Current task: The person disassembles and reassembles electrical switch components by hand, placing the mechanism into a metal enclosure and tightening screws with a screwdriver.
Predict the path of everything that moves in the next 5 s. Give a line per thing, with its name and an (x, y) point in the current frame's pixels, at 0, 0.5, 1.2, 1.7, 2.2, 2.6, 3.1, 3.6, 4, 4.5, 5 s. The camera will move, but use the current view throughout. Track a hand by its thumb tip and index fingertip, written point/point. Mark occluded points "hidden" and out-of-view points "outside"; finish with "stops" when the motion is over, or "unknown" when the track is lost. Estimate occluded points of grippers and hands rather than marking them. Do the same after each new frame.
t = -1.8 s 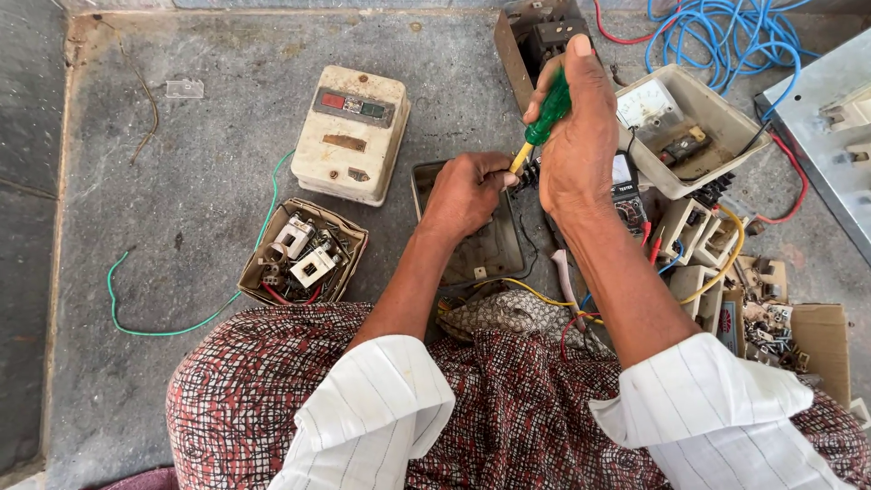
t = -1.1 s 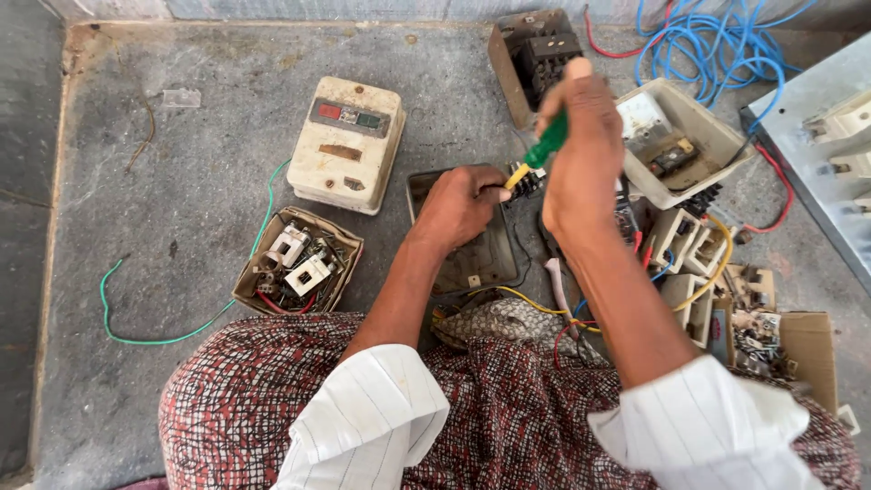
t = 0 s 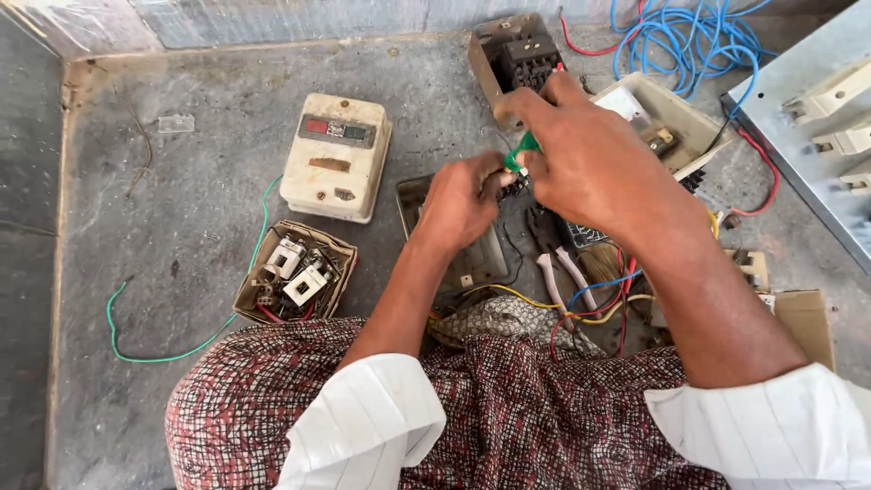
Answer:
green-handled screwdriver: (521, 151) (517, 159) (524, 166) (536, 149) (521, 153) (537, 155) (533, 159) (525, 166) (489, 159) (449, 179) (435, 190)
left hand: (503, 177)/(507, 163) (511, 181)/(504, 162) (512, 191)/(501, 175) (508, 184)/(509, 170) (511, 183)/(516, 160) (501, 187)/(502, 171) (501, 190)/(503, 180) (470, 202)/(489, 185) (450, 190)/(454, 177) (432, 204)/(436, 194) (438, 209)/(435, 192)
right hand: (514, 156)/(514, 110) (508, 146)/(554, 133) (516, 147)/(540, 132) (503, 157)/(545, 122) (520, 158)/(526, 128) (507, 164)/(545, 126) (527, 169)/(539, 134) (524, 179)/(536, 145) (490, 162)/(505, 134) (439, 179)/(459, 148) (431, 187)/(435, 161)

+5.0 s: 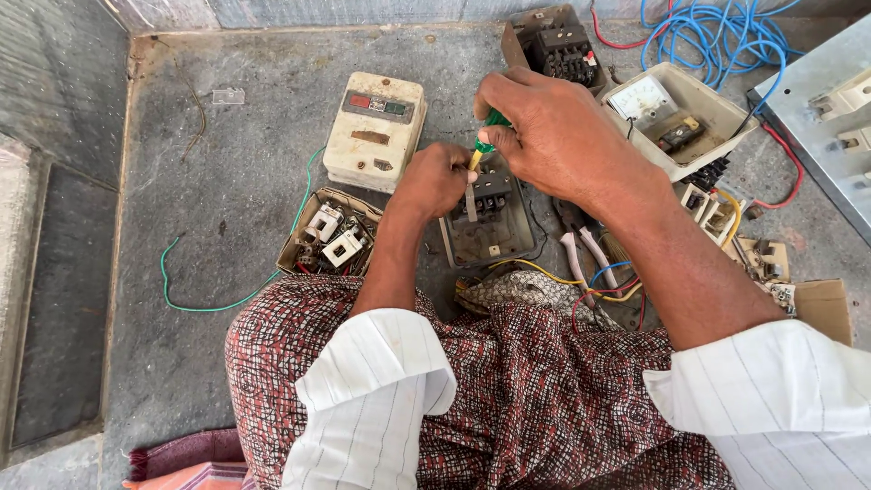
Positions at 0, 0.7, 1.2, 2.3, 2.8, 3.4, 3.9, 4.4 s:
left hand: (474, 175)/(472, 160) (444, 190)/(461, 165) (470, 163)/(473, 155) (473, 160)/(475, 145) (476, 162)/(480, 154) (488, 169)/(474, 156) (474, 161)/(472, 155) (481, 172)/(484, 151)
right hand: (483, 135)/(490, 110) (488, 77)/(478, 120) (459, 133)/(467, 102) (469, 136)/(483, 105) (476, 130)/(497, 111) (483, 126)/(519, 113) (475, 136)/(502, 107) (488, 138)/(497, 109)

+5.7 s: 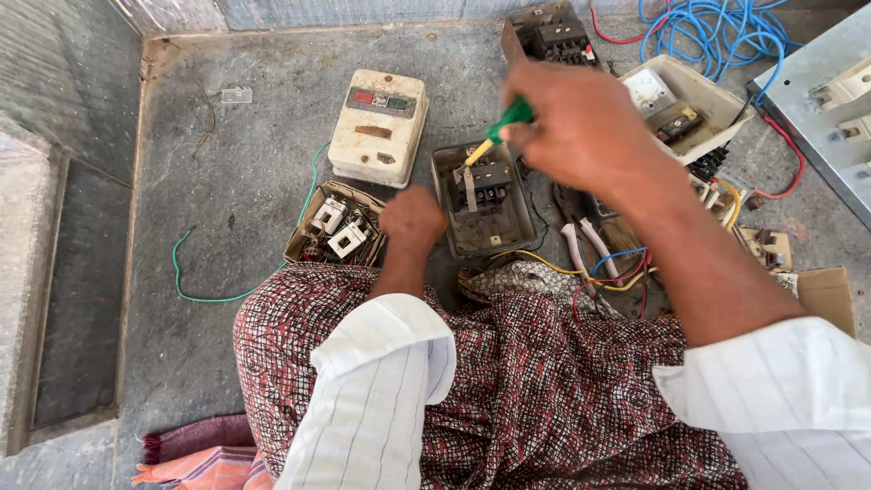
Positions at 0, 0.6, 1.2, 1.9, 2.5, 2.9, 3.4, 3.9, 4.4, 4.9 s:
green-handled screwdriver: (504, 127) (533, 160) (655, 182) (781, 224) (574, 209) (566, 225) stops
grey metal switch enclosure with contactor: (483, 199) (483, 199) (483, 199) (483, 199) (484, 192) (474, 192) (478, 194) (478, 192) (474, 187) (468, 190)
left hand: (429, 211)/(422, 209) (470, 154)/(472, 157) (562, 192)/(578, 158) (637, 223)/(662, 194) (470, 189)/(474, 161) (455, 185)/(451, 166) (458, 188)/(453, 165) (493, 222)/(493, 193) (474, 251)/(474, 242) (462, 241)/(463, 235)
right hand: (504, 129)/(514, 107) (494, 172)/(495, 150) (581, 182)/(585, 171) (714, 227)/(719, 218) (549, 200)/(547, 176) (493, 162)/(508, 160) (502, 169)/(503, 155) (539, 240)/(534, 229) (508, 258)/(527, 249) (511, 270)/(511, 258)

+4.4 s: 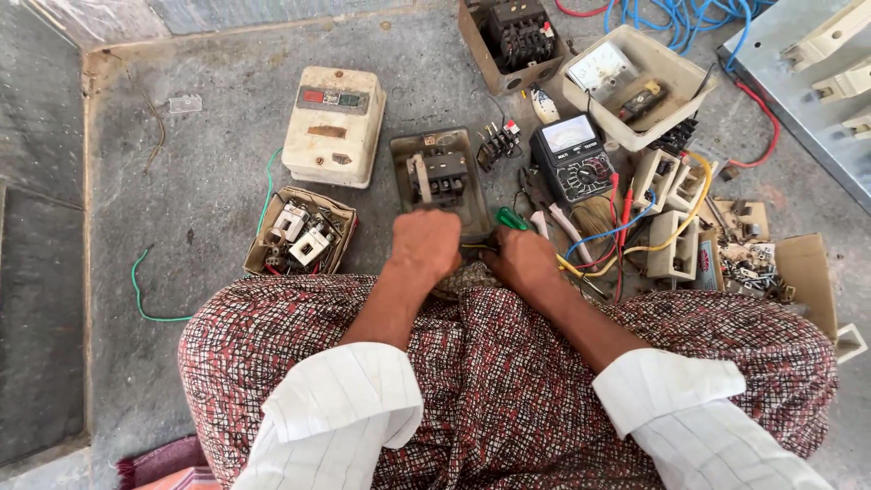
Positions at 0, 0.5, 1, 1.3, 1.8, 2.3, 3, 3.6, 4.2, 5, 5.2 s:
small flat metal bracket: hidden hidden (505, 233) (499, 225) (496, 203) (496, 203) (496, 203) (496, 203) (496, 203) (499, 192) (510, 194)
left hand: (444, 253)/(444, 243) (430, 243)/(433, 237) (433, 244)/(433, 236) (456, 231)/(468, 209) (448, 247)/(453, 233) (448, 249)/(452, 236) (459, 281)/(460, 273) (470, 272)/(469, 275) (487, 230)/(486, 228) (480, 239)/(465, 228) (475, 240)/(465, 231)
right hand: (482, 256)/(502, 245) (485, 268)/(485, 256) (511, 238)/(507, 225) (520, 227)/(513, 216) (499, 233)/(498, 223) (500, 245)/(495, 228) (501, 263)/(502, 256) (507, 246)/(509, 238) (529, 210)/(529, 216) (494, 206)/(498, 188) (506, 192)/(515, 189)

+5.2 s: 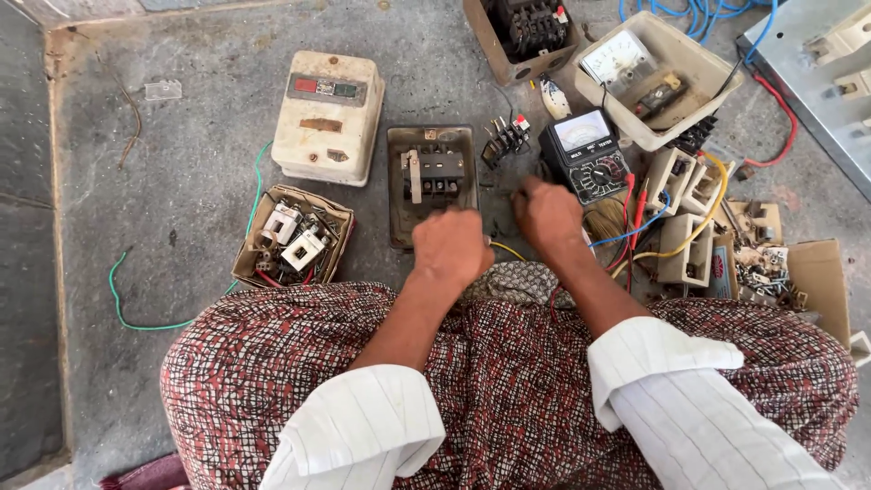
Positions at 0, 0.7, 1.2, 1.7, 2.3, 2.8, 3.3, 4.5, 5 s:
green-handled screwdriver: (527, 229) (527, 229) (527, 229) (527, 229) (527, 229) (523, 213) (519, 197) (494, 179) (499, 176)
grey metal switch enclosure with contactor: (433, 185) (429, 186) (423, 186) (427, 186) (437, 188) (427, 183) (450, 192) (448, 203) (449, 202)
dark contactor cover with metal strip: (435, 166) (435, 166) (435, 166) (435, 166) (435, 166) (435, 166) (435, 166) (447, 182) (450, 179)
small flat metal bracket: (517, 196) (538, 62) hidden hidden hidden hidden hidden hidden hidden
left hand: (479, 247)/(468, 236) (476, 247)/(473, 241) (474, 245)/(470, 241) (470, 251)/(472, 240) (480, 257)/(480, 243) (461, 252)/(459, 241) (492, 247)/(481, 239) (417, 191)/(417, 175) (442, 206)/(431, 165)
right hand: (512, 193)/(522, 190) (535, 64)/(544, 73) (511, 115)/(529, 102) (487, 147)/(495, 111) (510, 167)/(516, 125) (507, 230)/(501, 213) (524, 213)/(529, 182) (474, 181)/(466, 162) (468, 181)/(483, 175)

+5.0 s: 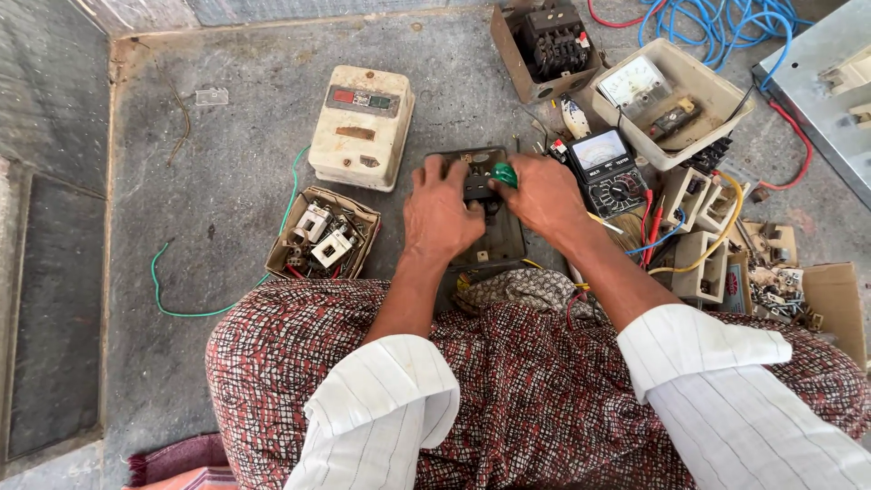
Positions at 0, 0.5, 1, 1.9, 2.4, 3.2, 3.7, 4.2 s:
green-handled screwdriver: (524, 184) (511, 184) (506, 183) (506, 259) (554, 151) (519, 185) stops
dark contactor cover with metal strip: (476, 185) (478, 187) (412, 169) (403, 208) (399, 227) stops
left hand: (469, 210)/(460, 170) (465, 211)/(463, 176) (410, 196)/(386, 166) (413, 216)/(398, 214) (447, 214)/(462, 188) (473, 215)/(484, 187) stops
right hand: (494, 187)/(509, 182) (499, 190)/(496, 176) (472, 194)/(486, 170) (466, 284)/(482, 259) (553, 82)/(545, 112) (490, 200)/(508, 192) (490, 205)/(504, 196) (485, 205)/(497, 196)

